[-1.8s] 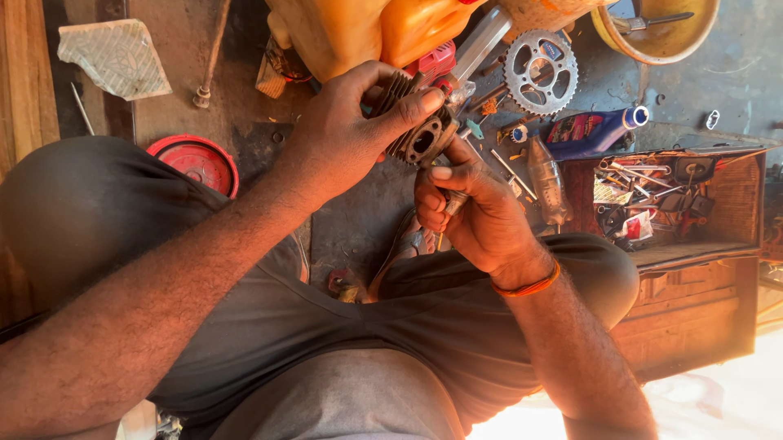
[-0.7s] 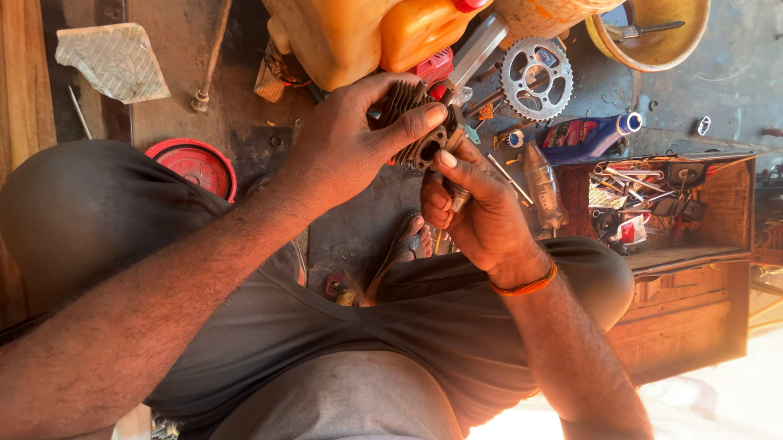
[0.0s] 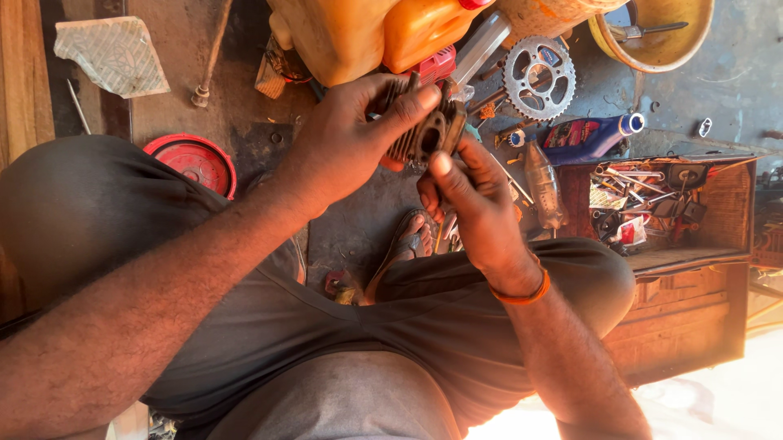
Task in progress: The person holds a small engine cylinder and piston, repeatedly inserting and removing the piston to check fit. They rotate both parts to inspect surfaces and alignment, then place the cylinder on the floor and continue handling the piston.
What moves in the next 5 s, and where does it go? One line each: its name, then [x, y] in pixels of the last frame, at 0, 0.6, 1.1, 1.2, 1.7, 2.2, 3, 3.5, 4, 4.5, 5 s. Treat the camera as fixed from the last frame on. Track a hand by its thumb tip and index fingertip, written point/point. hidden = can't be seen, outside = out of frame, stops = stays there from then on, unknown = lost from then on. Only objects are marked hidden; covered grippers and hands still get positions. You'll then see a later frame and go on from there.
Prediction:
finned metal engine cylinder: [422, 122] [385, 133] [413, 152] [407, 154] stops
small metal piston: [468, 201] [476, 208] [478, 197] [476, 197] [476, 193] [480, 190] stops
left hand: [424, 93]/[423, 121] [371, 53]/[428, 97] [394, 80]/[433, 108] [388, 73]/[435, 116] [404, 91]/[434, 123] [399, 96]/[418, 112] [403, 93]/[422, 112] [402, 92]/[425, 112] [406, 92]/[426, 112] stops
right hand: [437, 158]/[422, 149] [419, 209]/[481, 136] [427, 215]/[446, 118] [432, 212]/[441, 125] [431, 207]/[431, 130] [431, 206]/[432, 128] [430, 204]/[437, 127] [429, 205]/[439, 128] [429, 203]/[437, 126] [430, 205]/[436, 131] [432, 208]/[437, 133]

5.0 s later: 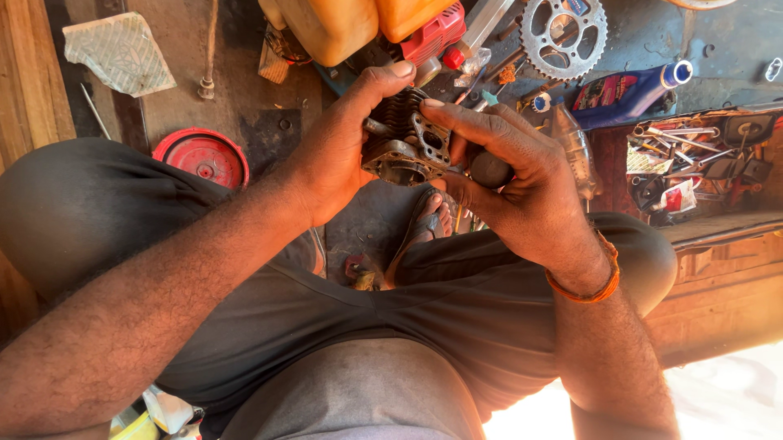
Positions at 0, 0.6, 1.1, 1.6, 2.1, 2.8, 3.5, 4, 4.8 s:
finned metal engine cylinder: [406, 137] [406, 137] [408, 136] [409, 136] [409, 132] [418, 112] [414, 112] [387, 94] [369, 67]
small metal piston: [491, 169] [491, 167] [493, 165] [495, 163] [491, 160] [497, 148] [499, 146] [486, 162] [464, 189]
left hand: [398, 69]/[430, 82] [397, 71]/[429, 83] [399, 65]/[430, 89] [394, 68]/[427, 98] [397, 65]/[424, 86] [381, 57]/[422, 121] [393, 66]/[414, 108] [395, 60]/[377, 87] outside/[358, 56]
right hand: [436, 189]/[432, 107] [434, 187]/[432, 105] [434, 187]/[437, 101] [435, 185]/[440, 102] [440, 176]/[440, 101] [443, 148]/[455, 89] [448, 146]/[460, 100] [430, 158]/[417, 116] [421, 173]/[420, 128]

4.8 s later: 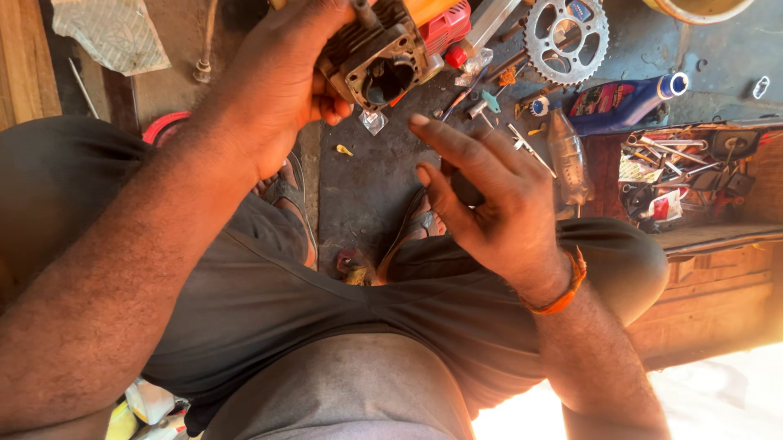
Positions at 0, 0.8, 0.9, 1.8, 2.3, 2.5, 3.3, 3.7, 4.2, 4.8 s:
finned metal engine cylinder: [377, 57] [420, 73] [432, 71] [419, 108] [404, 106] [404, 97] [414, 104] [409, 96] [408, 90] [401, 76]
small metal piston: [466, 187] [462, 182] [476, 191] [461, 212] [428, 185] [437, 187] [426, 186] [435, 194] [434, 194] [454, 182]
left hand: outside/[366, 46] [428, 62]/[429, 44] [432, 69]/[446, 23] [398, 160]/[460, 54] [395, 117]/[417, 61] [397, 103]/[421, 45] [407, 110]/[431, 39] [399, 112]/[434, 24] [396, 114]/[430, 14] [385, 83]/[422, 17]
right hand: [423, 168]/[426, 122] [452, 202]/[426, 97] [482, 198]/[444, 93] [444, 239]/[416, 162] [407, 181]/[423, 175] [409, 190]/[421, 162] [402, 186]/[411, 161] [397, 207]/[402, 176] [393, 212]/[393, 146] [411, 189]/[426, 120]

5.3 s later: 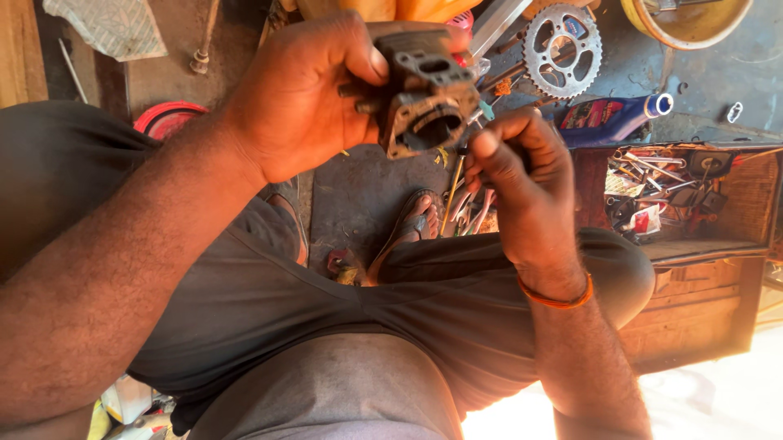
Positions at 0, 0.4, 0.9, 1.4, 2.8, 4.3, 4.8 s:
finned metal engine cylinder: [422, 94] [428, 131] [426, 124] [375, 87] [406, 149] [415, 129] [415, 129]
small metal piston: [511, 156] [487, 174] [484, 168] [475, 135] stops
left hand: [371, 56]/[456, 41] [386, 110]/[480, 80] [388, 100]/[473, 68] [361, 4]/[403, 40] [458, 159]/[471, 97] [445, 162]/[475, 101] [452, 159]/[481, 97]
right hand: [481, 142]/[486, 150] [485, 133]/[479, 139] [498, 129]/[477, 128] [493, 152]/[474, 99] [458, 161]/[492, 111] [493, 144]/[495, 112] [487, 162]/[495, 113]

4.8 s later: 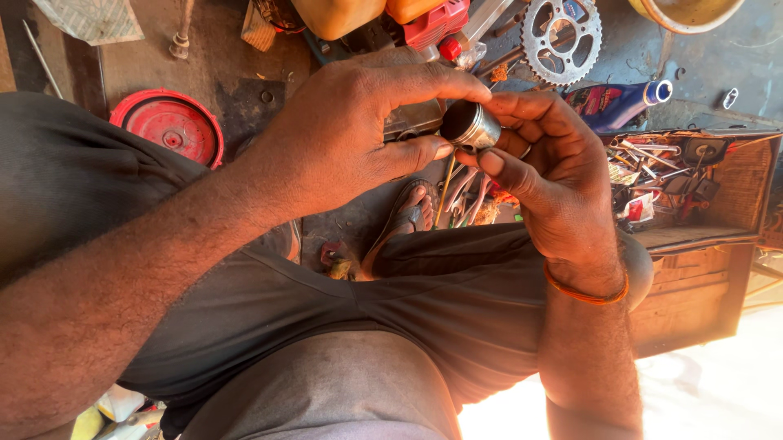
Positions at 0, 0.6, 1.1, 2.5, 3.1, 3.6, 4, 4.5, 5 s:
finned metal engine cylinder: [410, 122] [425, 144] [427, 154] [366, 90] [372, 101] [392, 129] stops
small metal piston: [470, 125] [481, 125] [482, 126] [421, 18] [422, 23] [459, 93] [458, 99] [457, 117] [445, 125]
left hand: [449, 154]/[480, 88] [458, 159]/[467, 100] [462, 161]/[465, 104] [410, 14]/[415, 19] [409, 53]/[422, 6] [434, 124]/[463, 54] [437, 127]/[461, 61] [439, 143]/[458, 84] [443, 148]/[449, 90]
right hand: [485, 157]/[494, 104] [502, 141]/[498, 94] [507, 142]/[494, 87] [565, 100]/[559, 99] [570, 89]/[556, 103] [462, 150]/[502, 83] [451, 156]/[492, 92] [471, 147]/[489, 105] [465, 147]/[476, 121]

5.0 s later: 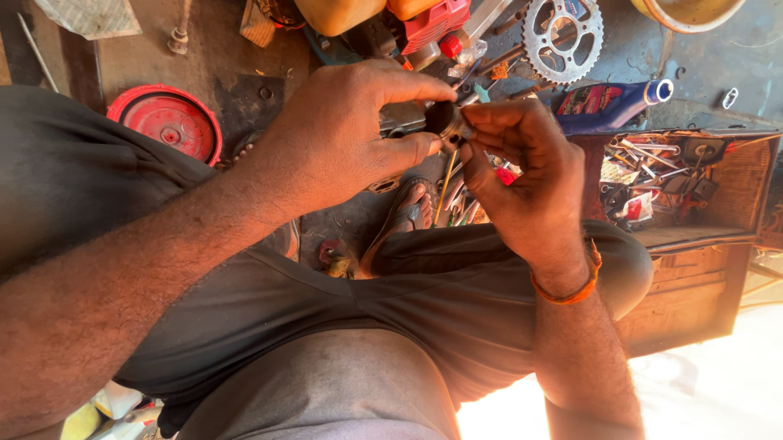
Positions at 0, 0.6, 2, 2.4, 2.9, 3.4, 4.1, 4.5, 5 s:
finned metal engine cylinder: [394, 132] [384, 152] [368, 117] [367, 108] [385, 147] [386, 171] [394, 170] [397, 176] [403, 171]
small metal piston: [447, 123] [415, 158] [424, 46] [417, 29] [443, 94] [458, 125] [463, 130] [457, 134] [464, 129]
left hand: [444, 147]/[451, 88] [405, 177]/[410, 141] [408, 41]/[420, 58] [398, 31]/[418, 40] [434, 77]/[436, 101] [441, 102]/[420, 143] [450, 141]/[446, 109] [440, 151]/[448, 110] [451, 151]/[457, 100]
right hand: [466, 145]/[477, 119] [427, 186]/[434, 148] [519, 112]/[520, 119] [538, 109]/[539, 127] [447, 155]/[499, 72] [449, 155]/[460, 103] [481, 135]/[464, 116] [474, 140]/[461, 128] [485, 134]/[471, 124]

